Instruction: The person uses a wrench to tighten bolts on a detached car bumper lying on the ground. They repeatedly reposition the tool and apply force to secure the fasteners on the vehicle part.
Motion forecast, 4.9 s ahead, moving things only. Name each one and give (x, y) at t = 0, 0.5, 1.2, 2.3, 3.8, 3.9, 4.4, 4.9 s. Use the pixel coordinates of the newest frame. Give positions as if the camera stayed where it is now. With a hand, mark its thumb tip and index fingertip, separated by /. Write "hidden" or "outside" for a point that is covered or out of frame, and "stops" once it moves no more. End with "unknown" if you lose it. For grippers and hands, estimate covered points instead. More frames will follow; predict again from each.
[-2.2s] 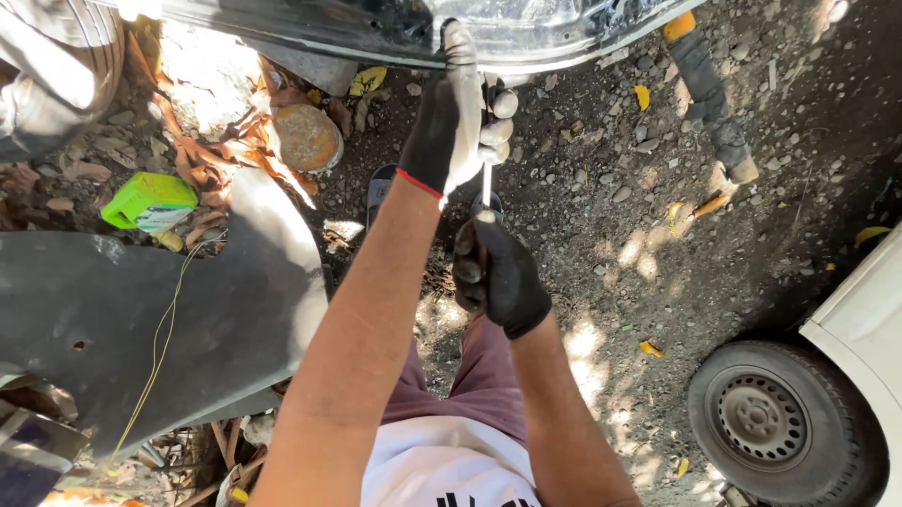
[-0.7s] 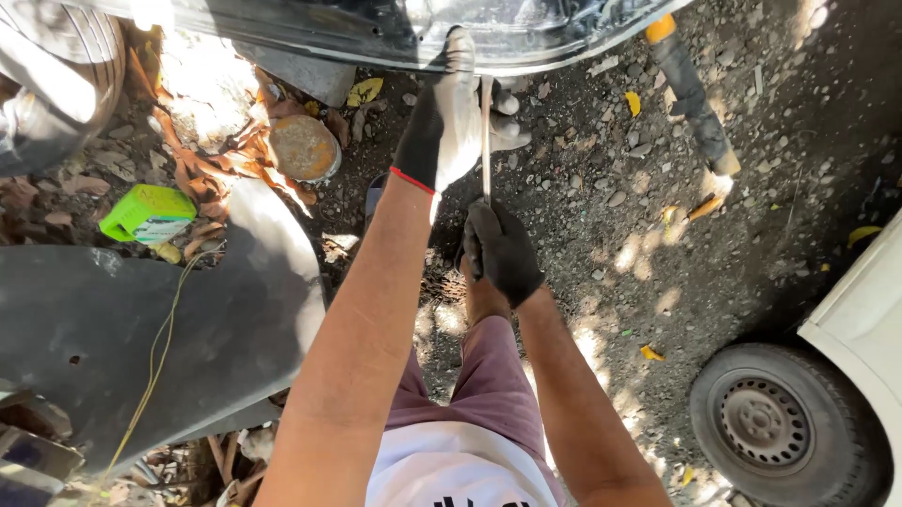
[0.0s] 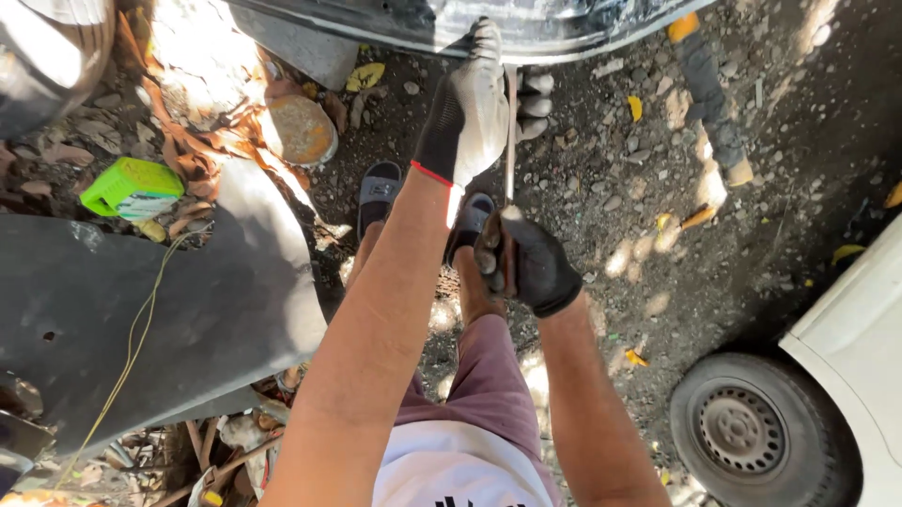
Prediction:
long flat screwdriver with brown handle: (510, 180) (491, 178) (479, 178) (467, 164) (484, 180) stops
left hand: (478, 15)/(524, 61) (483, 22)/(529, 57) (493, 90)/(513, 67) (420, 12)/(482, 55) (493, 71)/(511, 78) (495, 68)/(513, 79) (514, 74)/(518, 76) (522, 71)/(518, 71)
right hand: (513, 214)/(494, 237) (477, 214)/(464, 235) (478, 202)/(463, 226) (461, 202)/(446, 227) (495, 182)/(468, 215) (487, 183)/(461, 217) (485, 182)/(470, 221) (495, 180)/(475, 222)

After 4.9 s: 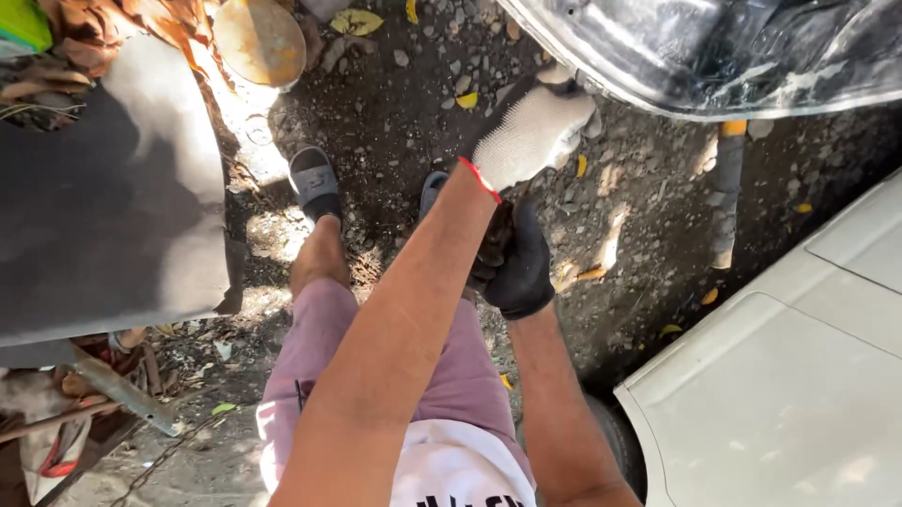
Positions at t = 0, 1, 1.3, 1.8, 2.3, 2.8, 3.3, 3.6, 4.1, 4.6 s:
long flat screwdriver with brown handle: (519, 194) (533, 207) (530, 202) (531, 199) (521, 197) (502, 192) (494, 191) (503, 199) (526, 196) (533, 185)
left hand: (594, 108)/(588, 105) (598, 95)/(597, 111) (591, 97)/(590, 108) (592, 103)/(590, 108) (581, 116)/(570, 135) (578, 110)/(595, 102) (567, 110)/(583, 101) (584, 100)/(594, 87) (578, 95)/(577, 85) (588, 97)/(589, 95)
right hand: (533, 200)/(501, 235) (549, 209)/(514, 241) (542, 208)/(510, 244) (499, 225)/(495, 241) (481, 241)/(480, 254) (467, 207)/(463, 215) (470, 188)/(462, 179) (475, 208)/(470, 209) (485, 220)/(479, 225) (522, 195)/(500, 224)

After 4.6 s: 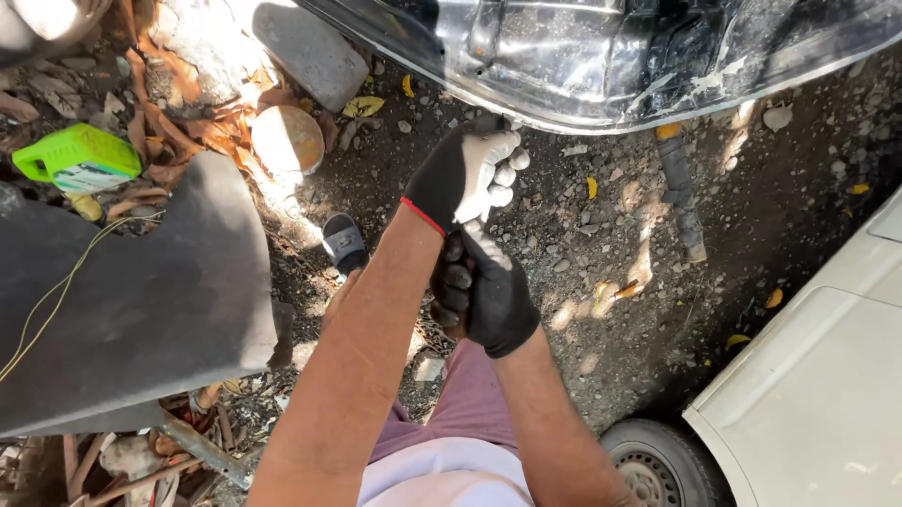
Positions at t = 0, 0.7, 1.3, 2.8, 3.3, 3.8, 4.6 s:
left hand: (519, 138)/(520, 136) (519, 149)/(513, 165) (522, 140)/(530, 123) (519, 135)/(533, 130) (520, 142)/(524, 129) (515, 139)/(524, 134) (526, 132)/(526, 139)
right hand: (476, 226)/(459, 252) (473, 230)/(465, 266) (480, 269)/(479, 248) (497, 222)/(472, 247) (500, 221)/(480, 250) (471, 222)/(452, 248) (492, 226)/(469, 252)

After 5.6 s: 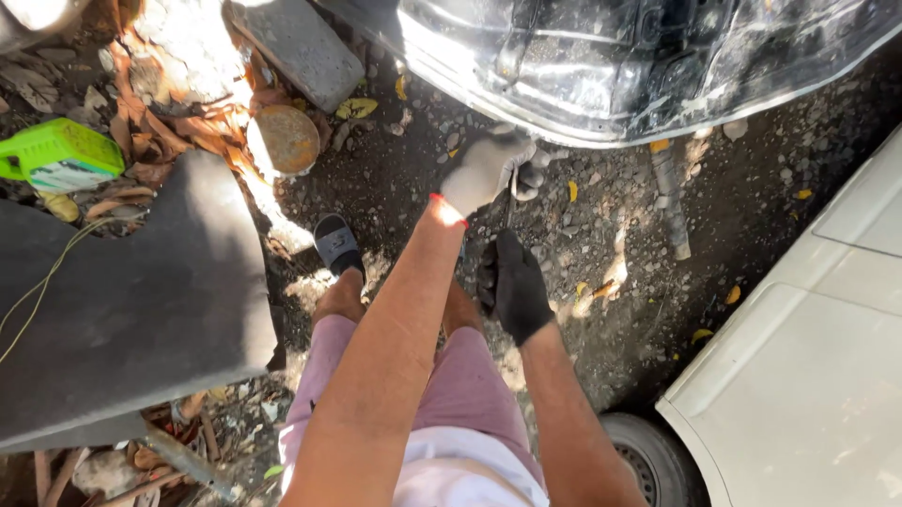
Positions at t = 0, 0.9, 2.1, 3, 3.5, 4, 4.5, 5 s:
long flat screwdriver with brown handle: (510, 213) (492, 221) (493, 177) (500, 174) (488, 166) (483, 168) stops
hammer with taped orange handle: (671, 199) (671, 199) (634, 156) (650, 156) (632, 158) (610, 160) (643, 163) (762, 124)
left hand: (532, 146)/(530, 155) (525, 155)/(530, 155) (492, 200)/(490, 199) (495, 204)/(494, 211) (488, 206)/(485, 212) (490, 205)/(490, 203) (477, 203)/(479, 205) (473, 211)/(468, 217)
right hand: (509, 233)/(491, 263) (486, 231)/(468, 256) (627, 164)/(624, 159) (626, 152)/(628, 164) (619, 170)/(617, 164) (613, 186)/(599, 176) (633, 170)/(618, 161) (775, 148)/(753, 137)

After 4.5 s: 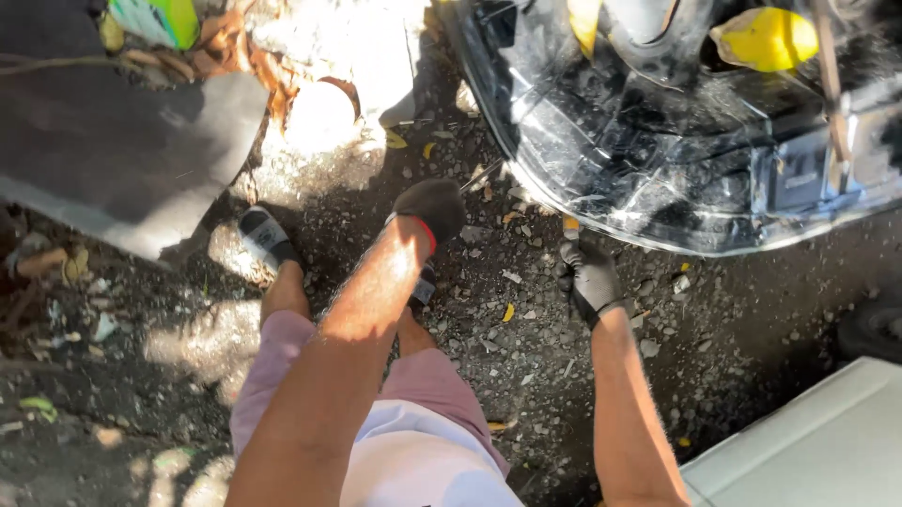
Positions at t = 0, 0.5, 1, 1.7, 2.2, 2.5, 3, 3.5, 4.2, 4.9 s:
long flat screwdriver with brown handle: (467, 187) (462, 194) (462, 194) (457, 194) (455, 195) (458, 193) (480, 195) (489, 206) (473, 205) (473, 212)
hammer with taped orange handle: (572, 242) (658, 286) (648, 278) (619, 269) (620, 267) (624, 266) (589, 258) (583, 237) (572, 239) (580, 242)
left hand: (447, 213)/(447, 218) (439, 220)/(433, 224) (442, 225)/(437, 227) (439, 221)/(435, 223) (443, 221)/(437, 222) (446, 216)/(442, 218) (474, 226)/(470, 236) (480, 236)/(476, 240) (457, 228)/(455, 235) (459, 230)/(455, 235)
right hand: (564, 246)/(557, 239) (661, 308)/(650, 298) (643, 288)/(646, 275) (614, 274)/(615, 270) (616, 270)/(611, 278) (612, 284)/(609, 297) (588, 279)/(582, 262) (575, 226)/(571, 243) (569, 254)/(564, 255) (577, 256)/(572, 254)

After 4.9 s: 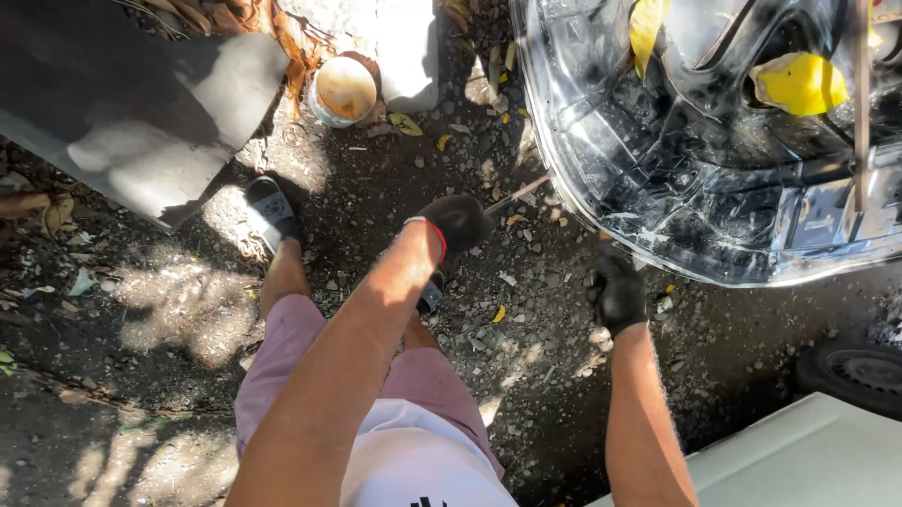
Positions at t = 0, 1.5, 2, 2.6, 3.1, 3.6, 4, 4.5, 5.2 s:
long flat screwdriver with brown handle: (499, 204) (501, 219) (501, 214) (491, 218) (497, 217) (493, 219) (485, 217) (488, 214) (499, 241)
hammer with taped orange handle: (605, 248) (595, 269) stops
left hand: (483, 221)/(477, 226) (497, 242)/(488, 234) (495, 229)/(496, 237) (487, 237)/(487, 240) (482, 236)/(485, 232) (482, 238)/(481, 243) (479, 233)/(469, 239) (480, 243)/(478, 238) (500, 263)/(499, 271)
right hand: (596, 261)/(590, 259) (528, 199)/(525, 205) (533, 187)/(519, 191) (523, 193)/(517, 188) (523, 190)/(520, 201) (526, 188)/(526, 191) (514, 182)/(503, 186) (528, 186)/(511, 202) (531, 204)/(529, 206)

